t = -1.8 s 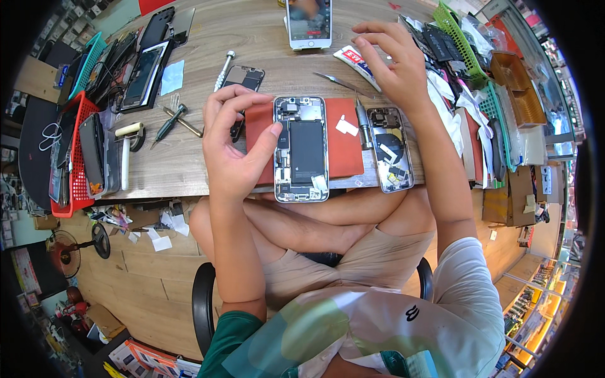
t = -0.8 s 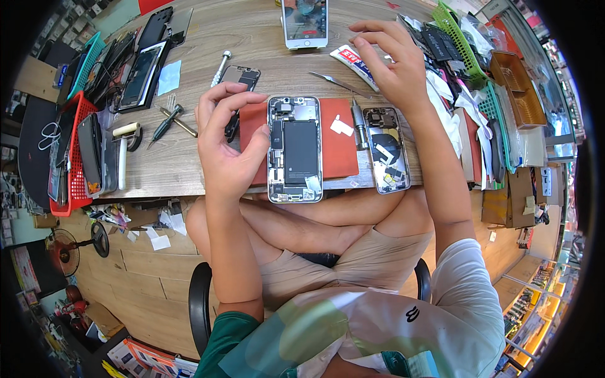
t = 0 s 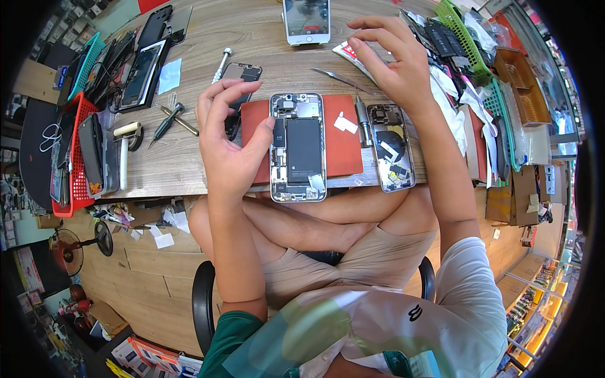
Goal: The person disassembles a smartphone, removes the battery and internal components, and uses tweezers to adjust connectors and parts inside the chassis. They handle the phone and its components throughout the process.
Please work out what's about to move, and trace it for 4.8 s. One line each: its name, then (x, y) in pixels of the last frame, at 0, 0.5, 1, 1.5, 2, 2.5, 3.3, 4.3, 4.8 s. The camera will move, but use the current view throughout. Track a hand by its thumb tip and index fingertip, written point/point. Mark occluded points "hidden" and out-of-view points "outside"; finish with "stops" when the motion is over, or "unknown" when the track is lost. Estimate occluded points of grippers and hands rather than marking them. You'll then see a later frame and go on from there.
right hand: (356, 45)/(356, 36) (353, 46)/(354, 39) (339, 42)/(333, 13) (337, 45)/(331, 13) (335, 42)/(321, 13) (335, 43)/(321, 12) (336, 46)/(319, 21) (342, 41)/(322, 10) (339, 48)/(314, 20)

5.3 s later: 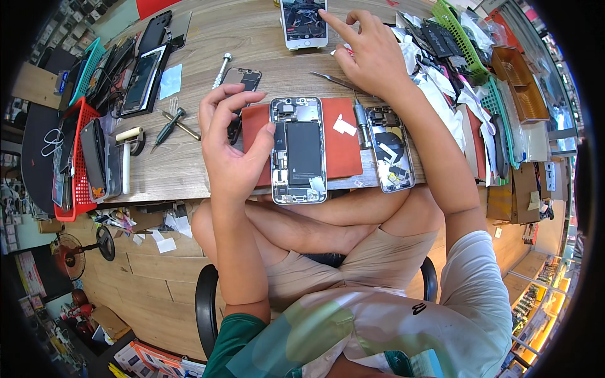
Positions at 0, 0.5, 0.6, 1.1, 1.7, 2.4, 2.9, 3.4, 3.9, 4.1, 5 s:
left hand: (266, 128)/(257, 97) (267, 128)/(259, 97) (267, 129)/(258, 97) (267, 128)/(258, 98) (267, 128)/(259, 97) (252, 122)/(255, 103) (261, 121)/(260, 114) (277, 128)/(267, 121) (277, 130)/(267, 124) stops
right hand: (343, 45)/(321, 12) (341, 48)/(315, 21) (340, 49)/(314, 23) (342, 47)/(319, 14) (342, 49)/(325, 17) (329, 65)/(319, 46) (299, 115)/(297, 103) (291, 112)/(289, 106) (285, 123)/(285, 113) (290, 122)/(289, 111) (301, 111)/(299, 104)

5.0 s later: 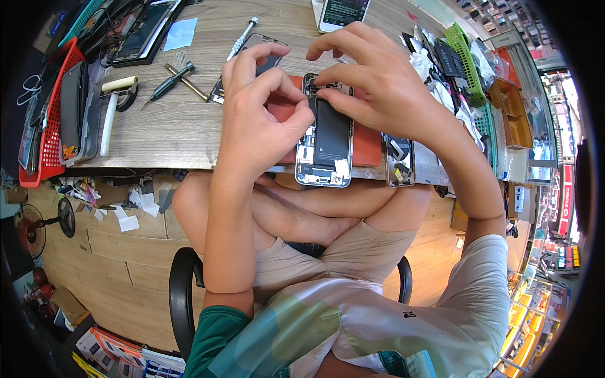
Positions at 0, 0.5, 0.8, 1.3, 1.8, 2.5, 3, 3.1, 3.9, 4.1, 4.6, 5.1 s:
opened smartphone chassis with black battery: (325, 129) (325, 130) (326, 129) (326, 130) (326, 130) (322, 123) (314, 124) (313, 124) (300, 107) (296, 103) (299, 100) (299, 99)
metal tweezers: (365, 76) (365, 76) (365, 76) (365, 76) (365, 76) (359, 72) (437, 52) (447, 73) (480, 209) (481, 223) (475, 232) (476, 229)
left hand: (299, 106)/(290, 101) (299, 107)/(291, 102) (301, 107)/(292, 102) (297, 108)/(290, 100) (293, 119)/(286, 79) (308, 152)/(308, 73) (290, 155)/(318, 72) (288, 155)/(319, 73) (254, 94)/(263, 69) (257, 85)/(265, 66) (260, 81)/(269, 69) (251, 86)/(263, 69)
right hand: (333, 93)/(333, 85) (324, 93)/(325, 87) (332, 92)/(331, 84) (346, 67)/(343, 57) (442, 113)/(441, 108) (355, 74)/(360, 71) (427, 53)/(426, 39) (450, 68)/(446, 50) (481, 203)/(475, 178) (481, 215)/(476, 190) (475, 229)/(473, 211) (472, 223)/(471, 205)

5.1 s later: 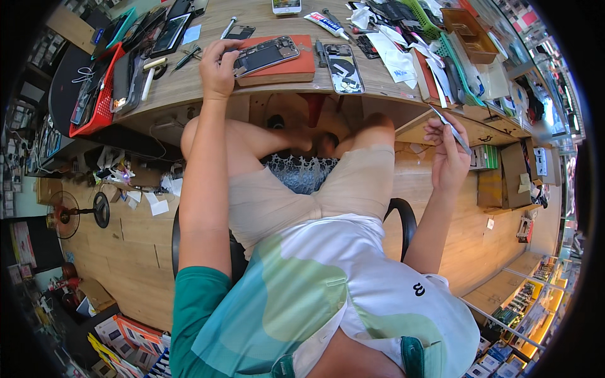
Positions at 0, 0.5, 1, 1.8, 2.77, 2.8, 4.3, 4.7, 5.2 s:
opened smartphone chassis with black battery: (264, 56) (259, 67) (263, 64) stops
metal tweezers: (452, 130) (402, 67) (325, 15) (294, 21) (295, 31) (295, 31) (301, 28) (298, 30) (296, 38)
left hand: (231, 53)/(239, 44) (241, 72)/(241, 54) (253, 76)/(249, 54) (258, 81)/(252, 54) (258, 83)/(253, 55) (258, 83)/(253, 55) (257, 79)/(253, 52) stops
right hand: (447, 127)/(442, 113) (398, 82)/(393, 72) (324, 41)/(323, 35) (300, 45)/(295, 38) (302, 59)/(296, 48) (301, 59)/(295, 48) (300, 53)/(297, 46) (299, 55)/(296, 47) (301, 65)/(293, 51)

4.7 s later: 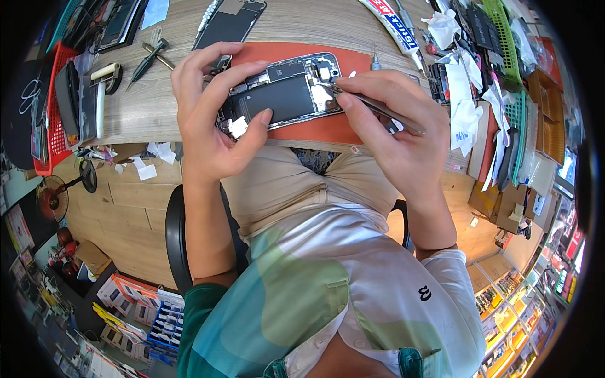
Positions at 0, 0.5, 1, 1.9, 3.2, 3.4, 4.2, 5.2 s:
metal tweezers: (375, 107) (368, 127) (384, 107) (345, 72) (323, 66) (323, 66) (399, 105) (488, 86)
left hand: (262, 113)/(260, 66) (265, 115)/(262, 68) (264, 115)/(262, 69) (262, 117)/(265, 77) (247, 105)/(245, 73) (248, 104)/(246, 73) (261, 114)/(265, 88) (254, 114)/(258, 86)
right hand: (347, 102)/(345, 84) (345, 116)/(340, 97) (354, 108)/(353, 86) (323, 73)/(325, 48) (343, 78)/(319, 54) (345, 76)/(317, 53) (364, 106)/(355, 74) (492, 86)/(475, 63)

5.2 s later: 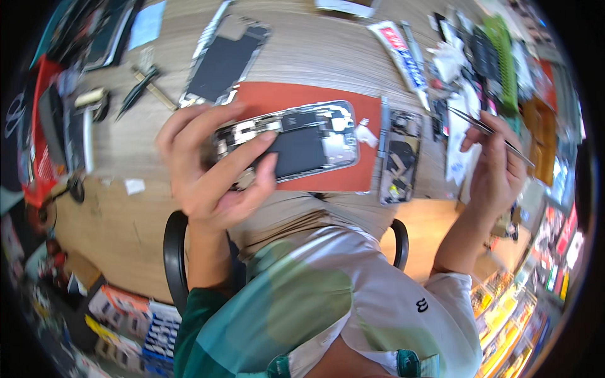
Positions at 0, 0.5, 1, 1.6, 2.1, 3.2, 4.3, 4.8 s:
metal tweezers: (492, 134) (359, 76) (327, 81) (325, 92) (320, 88) (323, 78) (321, 86) (317, 84)
left hand: (258, 158)/(265, 132) (231, 154)/(229, 129) (232, 145)/(241, 130) (238, 153)/(242, 133) stops
right hand: (496, 136)/(482, 109) (331, 91)/(319, 75) (294, 104)/(295, 87) (296, 115)/(294, 98) (292, 110)/(295, 93) (298, 97)/(300, 87) (293, 106)/(295, 89) (291, 106)/(293, 91)

